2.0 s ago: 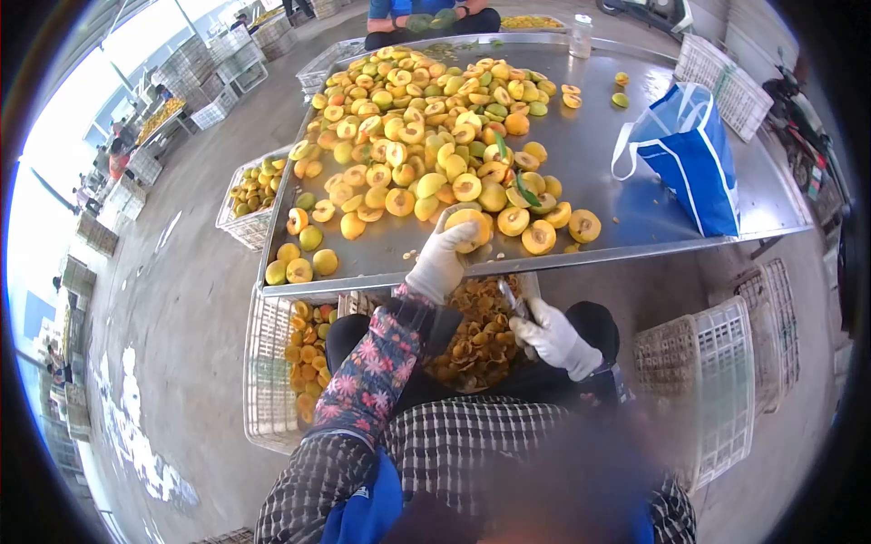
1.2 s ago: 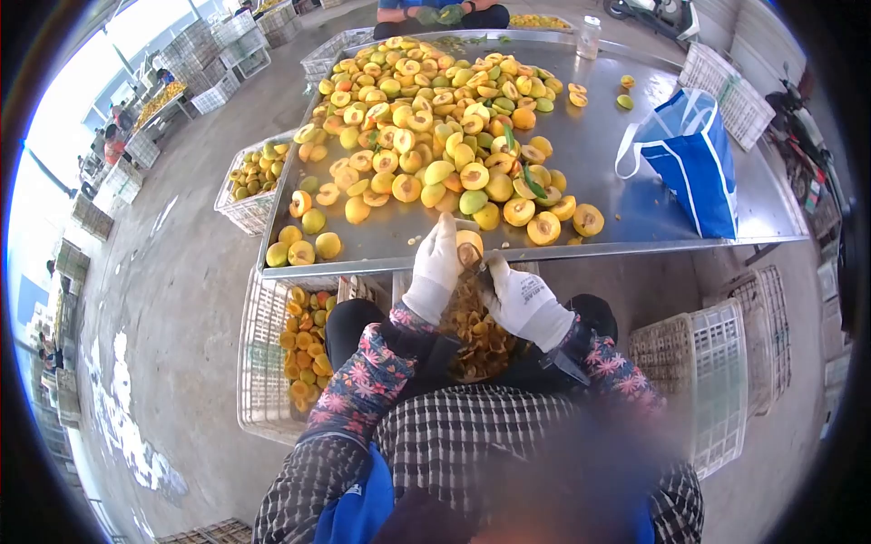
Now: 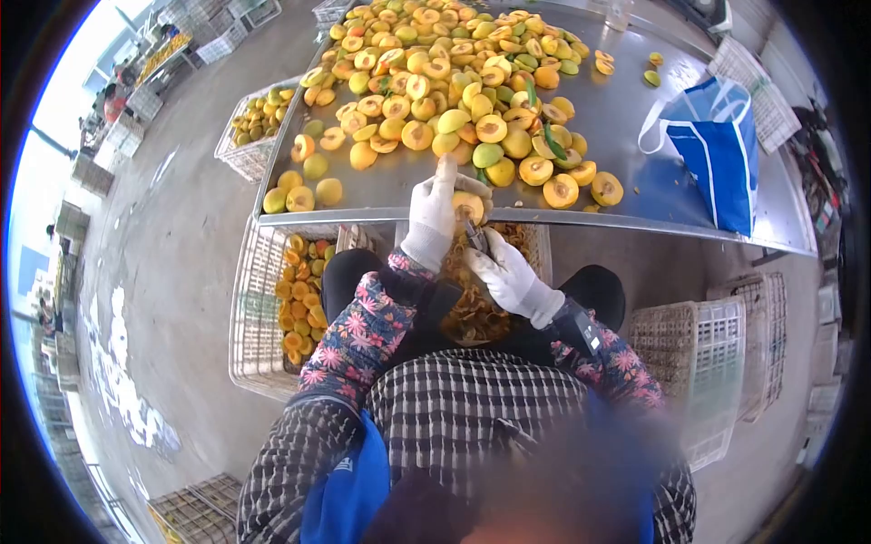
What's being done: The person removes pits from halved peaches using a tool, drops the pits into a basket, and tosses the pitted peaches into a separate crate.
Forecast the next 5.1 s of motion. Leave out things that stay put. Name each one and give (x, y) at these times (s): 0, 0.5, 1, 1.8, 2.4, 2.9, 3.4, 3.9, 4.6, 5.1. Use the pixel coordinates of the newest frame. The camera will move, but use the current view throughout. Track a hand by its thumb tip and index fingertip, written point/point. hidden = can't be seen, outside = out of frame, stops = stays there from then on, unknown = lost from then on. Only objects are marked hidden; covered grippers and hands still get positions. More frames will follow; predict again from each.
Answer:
metal pitting tool: (475, 237) (471, 236) (473, 235) (497, 287) (487, 295) (494, 302) (492, 294) (481, 201) (479, 222) (477, 232)
yellow peach half: (445, 144) (445, 144) (445, 144) (445, 144) (445, 144) (445, 144) (435, 142) (459, 181) (462, 199) (461, 205)
left hand: (445, 155)/(482, 194) (441, 157)/(474, 184) (452, 154)/(477, 195) (391, 169)/(386, 159) (503, 202)/(486, 203) (457, 159)/(445, 151) (453, 148)/(446, 128) (438, 156)/(466, 147) (440, 160)/(465, 167) (440, 164)/(462, 174)
right hand: (470, 256)/(471, 239) (466, 254)/(469, 233) (477, 247)/(465, 264) (502, 305)/(496, 277) (495, 312)/(490, 287) (500, 318)/(494, 293) (499, 313)/(498, 286) (482, 220)/(492, 201) (486, 238)/(491, 202) (478, 245)/(486, 206)

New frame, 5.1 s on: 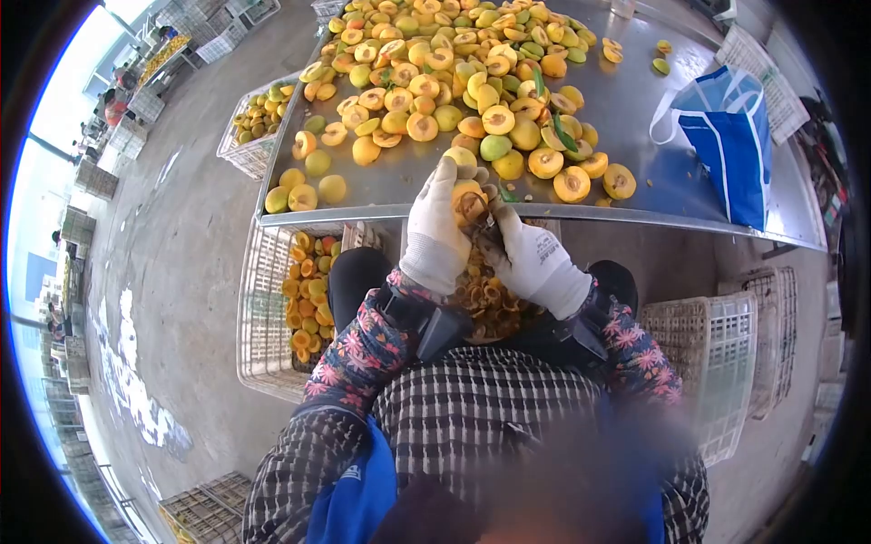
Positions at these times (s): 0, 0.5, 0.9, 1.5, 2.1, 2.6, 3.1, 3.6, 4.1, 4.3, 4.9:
metal pitting tool: (486, 231) (487, 222) (484, 228) (486, 226) (481, 230) (485, 239) (494, 285) (507, 282) (523, 237) (496, 208) (487, 232)
yellow peach half: (468, 203) (464, 201) (467, 205) (472, 211) (467, 213) (475, 221) hidden hidden hidden hidden hidden
pale yellow peach half: (460, 160) (460, 160) (460, 160) (460, 160) (460, 160) (460, 160) (460, 160) (460, 160) (466, 168) (460, 190) (470, 205)
left hand: (444, 160)/(469, 170) (431, 162)/(465, 168) (428, 167)/(464, 172) (432, 183)/(470, 175) (426, 181)/(469, 183) (447, 168)/(480, 202) (474, 201)/(475, 218) (442, 161)/(423, 132) (438, 142)/(474, 138) (420, 153)/(460, 154) (435, 170)/(468, 173)
right hand: (486, 244)/(495, 203) (483, 244)/(490, 222) (489, 247)/(497, 218) (487, 253)/(490, 236) (480, 251)/(481, 242) (489, 252)/(479, 270) (500, 298)/(498, 311) (514, 302)/(525, 292) (523, 261)/(527, 252) (496, 229)/(504, 210) (484, 247)/(491, 221)

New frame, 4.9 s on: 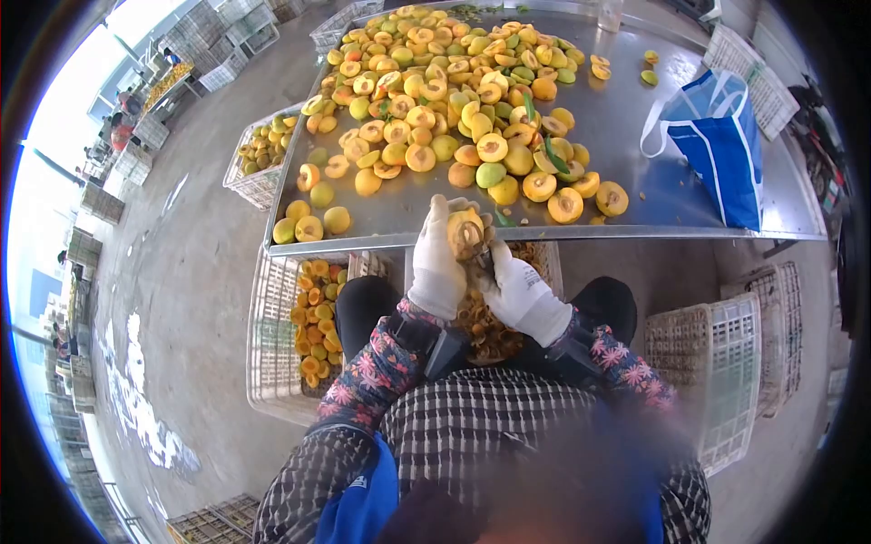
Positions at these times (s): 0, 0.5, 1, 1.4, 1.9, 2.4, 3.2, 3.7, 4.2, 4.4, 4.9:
metal pitting tool: (483, 257) (509, 233) (495, 259) (487, 268) (484, 266) (481, 271) (499, 297) (508, 311) (513, 286) (494, 234) (491, 249)
pale yellow peach half: (465, 233) (471, 228) (468, 243) (469, 246) (472, 245) (476, 254) (416, 251) hidden hidden hidden hidden
orange-yellow peach half: (461, 174) (461, 174) (461, 174) (461, 174) (461, 174) (461, 174) (461, 174) (461, 174) (448, 181) (452, 211) (473, 227)
left hand: (431, 201)/(463, 203) (450, 229)/(474, 196) (438, 201)/(460, 214) (442, 207)/(459, 221) (447, 210)/(468, 223) (471, 211)/(487, 233) (404, 214)/(419, 221) (459, 178)/(445, 147) (430, 167)/(448, 161) (427, 194)/(455, 180) (449, 201)/(476, 195)
right hand: (480, 271)/(487, 247) (503, 259)/(508, 238) (494, 277)/(501, 244) (480, 288)/(486, 267) (483, 283)/(490, 273) (478, 288)/(480, 289) (507, 310)/(506, 318) (516, 325)/(512, 305) (520, 302)/(521, 279) (497, 259)/(502, 233) (496, 265)/(503, 236)

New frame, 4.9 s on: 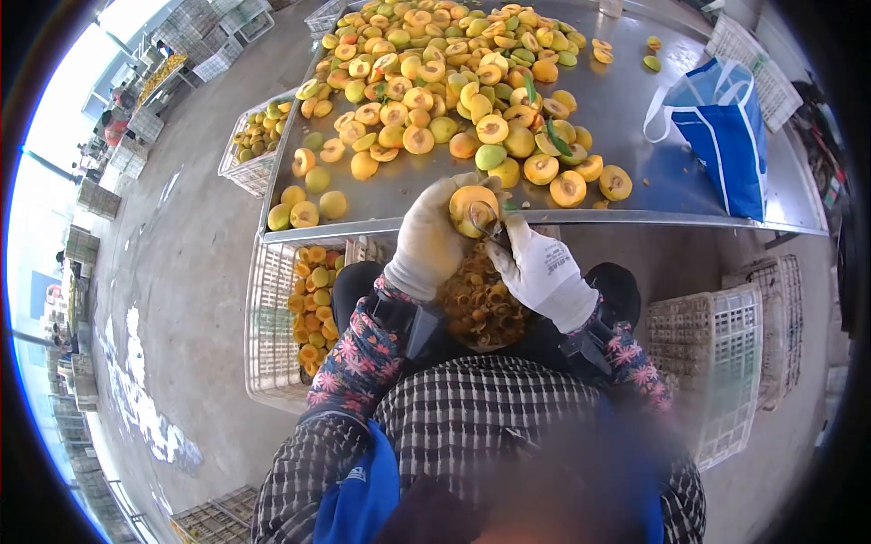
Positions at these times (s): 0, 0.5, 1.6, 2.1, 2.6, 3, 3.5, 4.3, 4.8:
metal pitting tool: (493, 233) (488, 249) (491, 246) (491, 262) (488, 272) (427, 332) (505, 312) (594, 157) (541, 152)
orange-yellow peach half: (474, 209) (477, 220) (482, 226) (490, 234) (486, 247) (421, 301) (373, 258) hidden hidden
left hand: (448, 183)/(477, 176) (445, 183)/(473, 189) (463, 182)/(483, 204) (468, 190)/(488, 208) (460, 198)/(494, 218) (384, 237)/(430, 252) (353, 230)/(362, 223) (349, 163)/(336, 135) (420, 152)/(403, 134)
right hand: (498, 249)/(505, 219) (486, 269)/(492, 238) (489, 262)/(474, 272) (487, 277)/(485, 263) (489, 292)/(485, 280) (437, 344)/(430, 374) (512, 329)/(512, 297) (594, 167)/(590, 160) (541, 165)/(543, 147)

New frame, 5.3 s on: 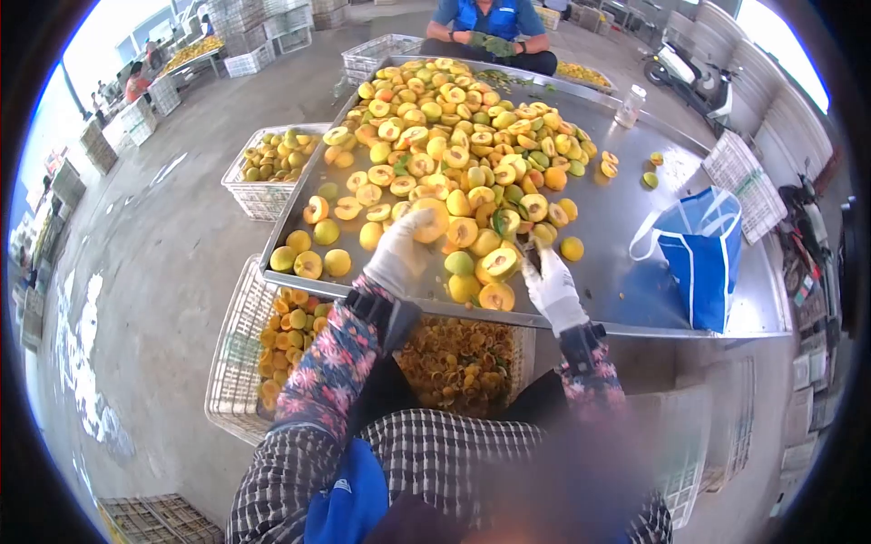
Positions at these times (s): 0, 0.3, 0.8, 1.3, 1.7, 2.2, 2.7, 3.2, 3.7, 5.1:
metal pitting tool: (531, 254) (484, 281) (483, 298) (486, 318) (495, 303) (481, 315) (482, 324) (479, 332) (497, 375) (487, 327)
yellow peach half: (429, 220) (462, 268) (470, 279) (476, 296) (484, 286) (475, 296) (474, 312) (478, 318) hidden hidden
green peach half: (459, 264) (459, 264) (459, 264) (459, 264) (459, 264) (459, 264) (459, 264) (459, 264) (459, 264) (473, 308)
left hand: (425, 207)/(431, 199) (432, 235)/(462, 238) (438, 245)/(471, 252) (462, 259)/(477, 270) (457, 258)/(485, 261) (454, 265)/(479, 278) (461, 268)/(490, 293) (467, 272)/(490, 297) (374, 280)/(365, 257) (478, 292)/(490, 290)
right hand: (526, 263)/(533, 242) (487, 299)/(494, 274) (485, 315)/(491, 290) (485, 333)/(494, 313) (486, 325)/(487, 311) (479, 333)/(478, 318) (481, 344)/(479, 331) (485, 341)/(473, 362) (499, 388)/(500, 372) (484, 341)/(488, 319)

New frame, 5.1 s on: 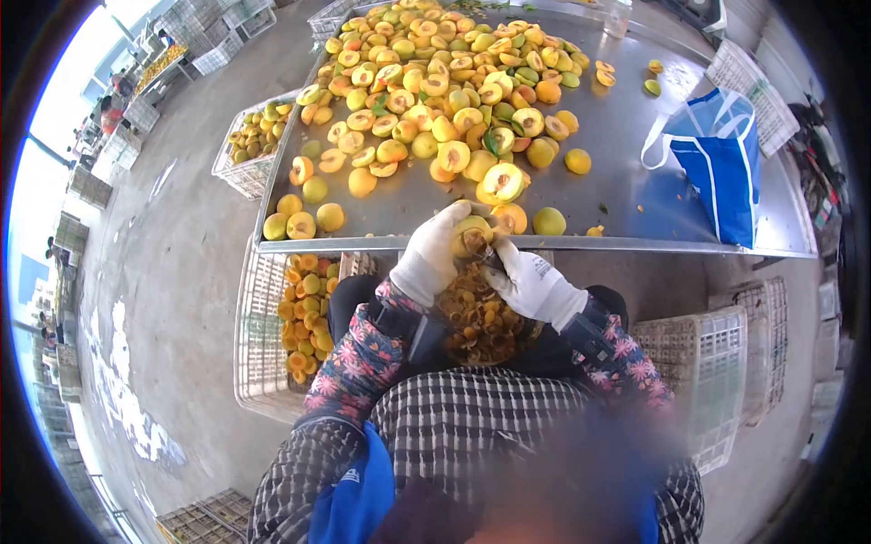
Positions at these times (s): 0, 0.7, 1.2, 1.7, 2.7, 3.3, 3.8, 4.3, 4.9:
metal pitting tool: (489, 254) (481, 255) (483, 260) (486, 270) (511, 305) (488, 239) (487, 254) (511, 222) (504, 232)
yellow peach half: hidden hidden hidden hidden (499, 195) (472, 219) (470, 231) (481, 234) (471, 227)
left hand: (469, 214)/(485, 212) (447, 197)/(484, 218) (449, 197)/(486, 222) (458, 202)/(489, 224) (520, 216)/(496, 196) (438, 189)/(469, 187) (434, 200)/(467, 199) (470, 235)/(490, 203) (450, 207)/(461, 187)
right hand: (488, 271)/(489, 245) (480, 276)/(471, 285) (484, 271)/(483, 290) (494, 281)/(483, 298) (517, 317)/(521, 327) (487, 257)/(495, 238) (488, 270)/(493, 248) (500, 239)/(503, 231) (501, 263)/(495, 255)

